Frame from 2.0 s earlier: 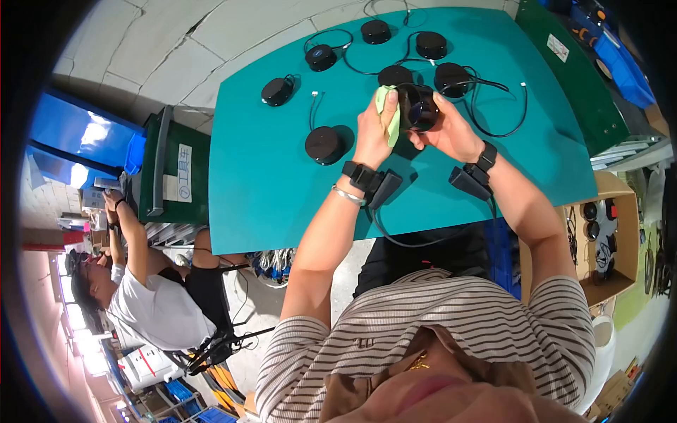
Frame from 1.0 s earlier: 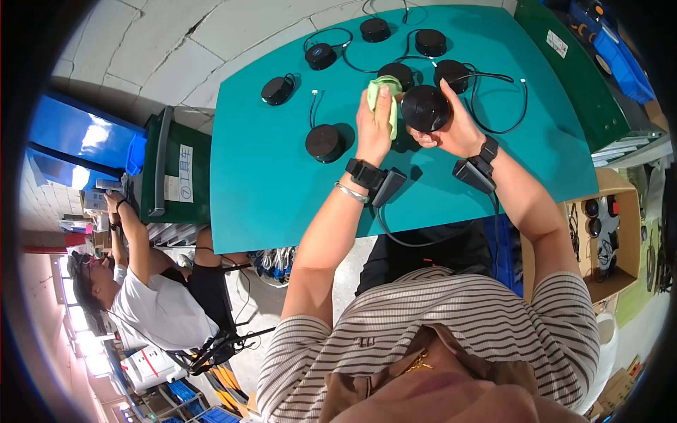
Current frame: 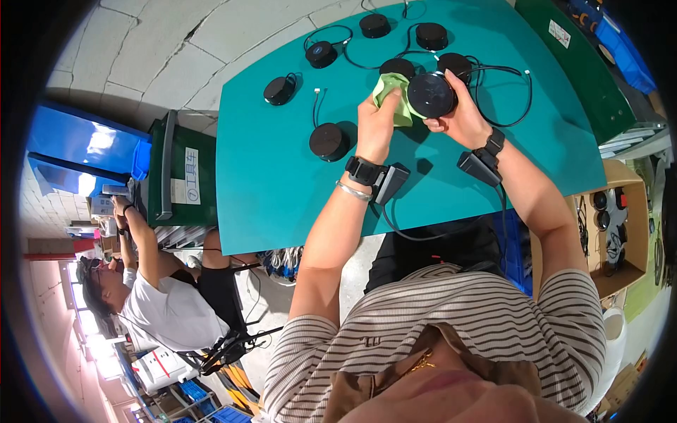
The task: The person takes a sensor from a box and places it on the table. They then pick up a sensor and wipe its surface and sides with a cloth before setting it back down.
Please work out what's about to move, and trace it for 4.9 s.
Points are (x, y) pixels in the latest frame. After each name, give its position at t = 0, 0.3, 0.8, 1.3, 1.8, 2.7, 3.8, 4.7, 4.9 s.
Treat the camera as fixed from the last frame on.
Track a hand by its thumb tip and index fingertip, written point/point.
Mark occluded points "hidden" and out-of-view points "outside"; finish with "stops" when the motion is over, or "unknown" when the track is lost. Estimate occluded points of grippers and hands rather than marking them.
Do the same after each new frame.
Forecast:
left hand: (395, 89)/(400, 87) (395, 88)/(400, 83) (404, 94)/(402, 85) (407, 96)/(404, 89) (401, 91)/(402, 84) (408, 96)/(403, 84) stops
right hand: (447, 73)/(422, 95) (447, 73)/(423, 94) (446, 75)/(423, 98) (446, 74)/(423, 102) (447, 73)/(424, 100) (444, 75)/(425, 103) (444, 76)/(425, 100) (437, 80)/(430, 116) (438, 79)/(428, 115)

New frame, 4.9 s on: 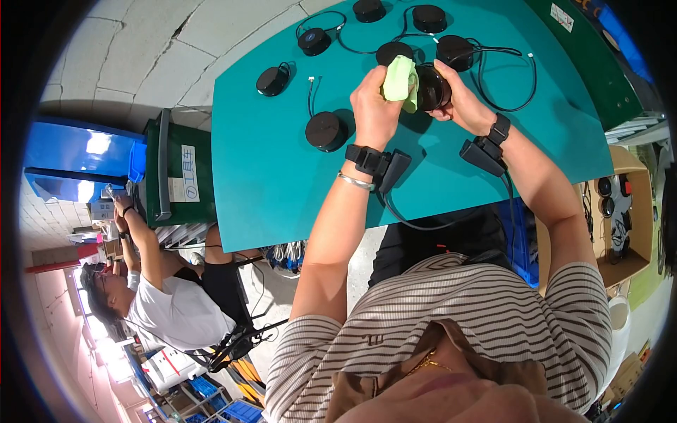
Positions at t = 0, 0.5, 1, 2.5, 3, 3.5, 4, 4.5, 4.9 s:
round black sensor with cable: (431, 88) (433, 91) (431, 89) (434, 91) (438, 77) (436, 84) (435, 102) (432, 86) (436, 80)
light green cloth: (402, 81) (408, 85) (403, 82) (410, 84) (402, 81) (398, 81) (413, 83) (392, 75) (381, 74)
left hand: (411, 82)/(393, 82) (413, 86)/(395, 82) (410, 85)/(395, 82) (418, 86)/(400, 82) (414, 82)/(404, 75) (410, 79)/(403, 65) (424, 88)/(416, 72) (401, 73)/(400, 68) (390, 71)/(395, 66)
right hand: (439, 62)/(430, 100) (437, 63)/(431, 103) (439, 60)/(430, 99) (438, 64)/(431, 101) (452, 54)/(426, 78) (448, 58)/(425, 85) (439, 66)/(413, 82) (446, 59)/(421, 91) (452, 55)/(417, 79)

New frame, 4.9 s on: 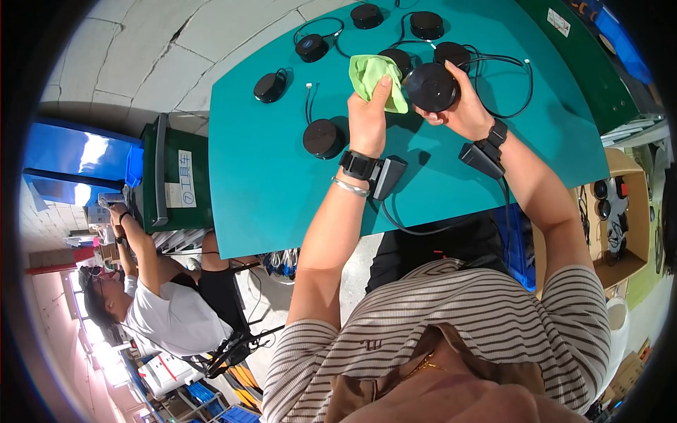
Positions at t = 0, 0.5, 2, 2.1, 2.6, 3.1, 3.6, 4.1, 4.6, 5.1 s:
round black sensor with cable: (433, 88) (423, 88) (430, 102) (426, 107) (422, 105) (426, 106) (429, 106) (425, 104) (431, 107) (425, 100)
light green cloth: (378, 81) (382, 79) (421, 92) (415, 86) (412, 86) (416, 86) (430, 100) (411, 85) (429, 100) (415, 85)
left hand: (387, 78)/(392, 74) (391, 78)/(391, 71) (420, 99)/(428, 73) (413, 96)/(415, 68) (409, 89)/(414, 72) (415, 94)/(420, 69) (429, 104)/(438, 80) (408, 93)/(417, 71) (426, 105)/(436, 77) (407, 92)/(418, 70)
right hand: (449, 62)/(414, 86) (430, 77)/(412, 68) (415, 119)/(405, 88) (418, 121)/(405, 85) (415, 121)/(404, 89) (418, 122)/(406, 85) (416, 122)/(406, 86) (417, 123)/(404, 84) (417, 123)/(405, 78) (414, 121)/(402, 87)

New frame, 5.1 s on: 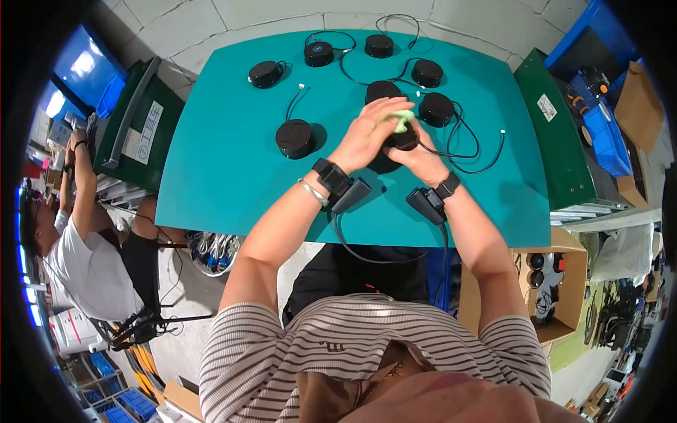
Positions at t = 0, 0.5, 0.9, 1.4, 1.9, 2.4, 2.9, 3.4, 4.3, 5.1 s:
round black sensor with cable: (403, 135) (402, 135) (405, 138) (403, 127) (406, 133) (405, 133) (408, 133) (419, 130) hidden hidden
light green cloth: (401, 119) (399, 117) (403, 125) (372, 110) (394, 124) (394, 125) (399, 125) (412, 116) (403, 124) (412, 146)
left hand: (392, 122)/(408, 108) (388, 115)/(406, 106) (392, 123)/(411, 109) (365, 102)/(372, 99) (392, 122)/(399, 107) (396, 126)/(400, 110) (404, 137)/(410, 107) (405, 137)/(417, 114) (403, 130)/(396, 109) (411, 147)/(414, 127)
right hand: (387, 150)/(388, 117) (388, 152)/(389, 116) (387, 151)/(388, 116) (422, 112)/(385, 117) (429, 108)/(391, 120) (426, 109)/(391, 120) (427, 109)/(393, 119) (435, 107)/(403, 102) (414, 126)/(396, 114) (431, 110)/(390, 113)

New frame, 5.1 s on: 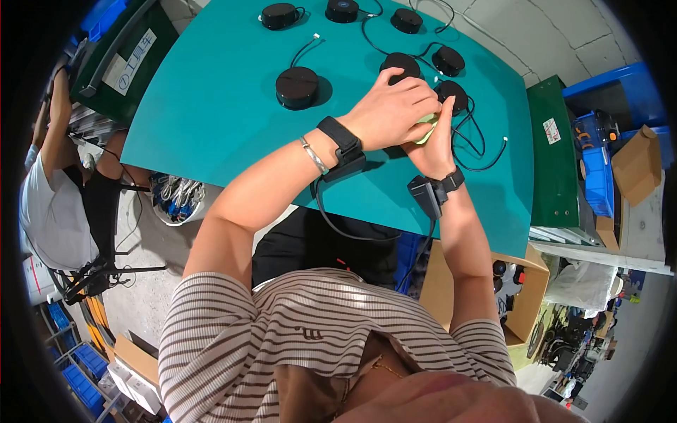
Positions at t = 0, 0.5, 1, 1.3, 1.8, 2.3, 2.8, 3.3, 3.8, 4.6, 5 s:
round black sensor with cable: hidden hidden hidden hidden hidden (413, 122) (419, 113) (434, 112) (431, 115) (417, 112) (416, 111)
light green cloth: (426, 127) (420, 96) (425, 111) (427, 112) (423, 98) (407, 106) (407, 105) (420, 111) (415, 118) (405, 95) (402, 89)
left hand: (424, 127)/(434, 109) (424, 105)/(414, 84) (426, 125)/(427, 98) (429, 127)/(431, 96) (424, 112)/(421, 87) (426, 99)/(404, 98) (420, 92)/(406, 95) (425, 129)/(420, 85) (425, 135)/(414, 85) (409, 80)/(399, 80) (411, 79)/(403, 82)
right hand: (454, 98)/(409, 87) (430, 108)/(407, 89) (452, 104)/(408, 92) (457, 103)/(411, 88) (441, 109)/(413, 91) (437, 106)/(411, 87) (449, 100)/(402, 94) (464, 98)/(416, 87) (449, 100)/(406, 91) (392, 117)/(414, 75) (389, 117)/(417, 80)

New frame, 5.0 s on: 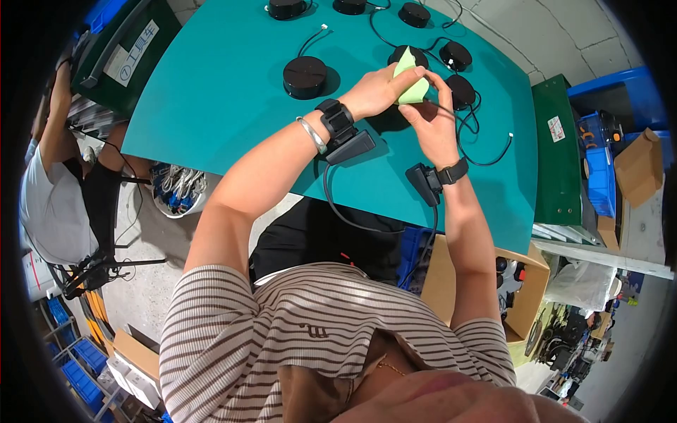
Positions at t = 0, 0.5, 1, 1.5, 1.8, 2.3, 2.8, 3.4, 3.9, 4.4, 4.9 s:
round black sensor with cable: (425, 104) (429, 92) (436, 86) (437, 83) (440, 81) (435, 80) (441, 77) (437, 76) (440, 80) (445, 96) (443, 100)
light green cloth: (410, 81) (417, 84) (418, 87) (398, 84) (399, 83) (391, 87) (401, 96) (414, 100) (416, 106) (417, 119) (416, 118)
left hand: (421, 72)/(412, 75) (433, 88)/(417, 69) (431, 105)/(420, 64) (417, 65)/(418, 62) (397, 64)/(404, 56) (402, 79)/(398, 69) (410, 82)/(410, 73) (414, 84)/(417, 79) (417, 87)/(419, 79) (420, 104)/(420, 93) (412, 107)/(419, 91)
right hand: (398, 109)/(426, 72) (437, 90)/(422, 86) (454, 86)/(420, 80) (461, 88)/(435, 77) (460, 87)/(437, 78) (464, 86)/(431, 76) (464, 89)/(442, 74) (449, 89)/(450, 70) (471, 88)/(439, 70) (473, 94)/(447, 79) (473, 94)/(441, 83)

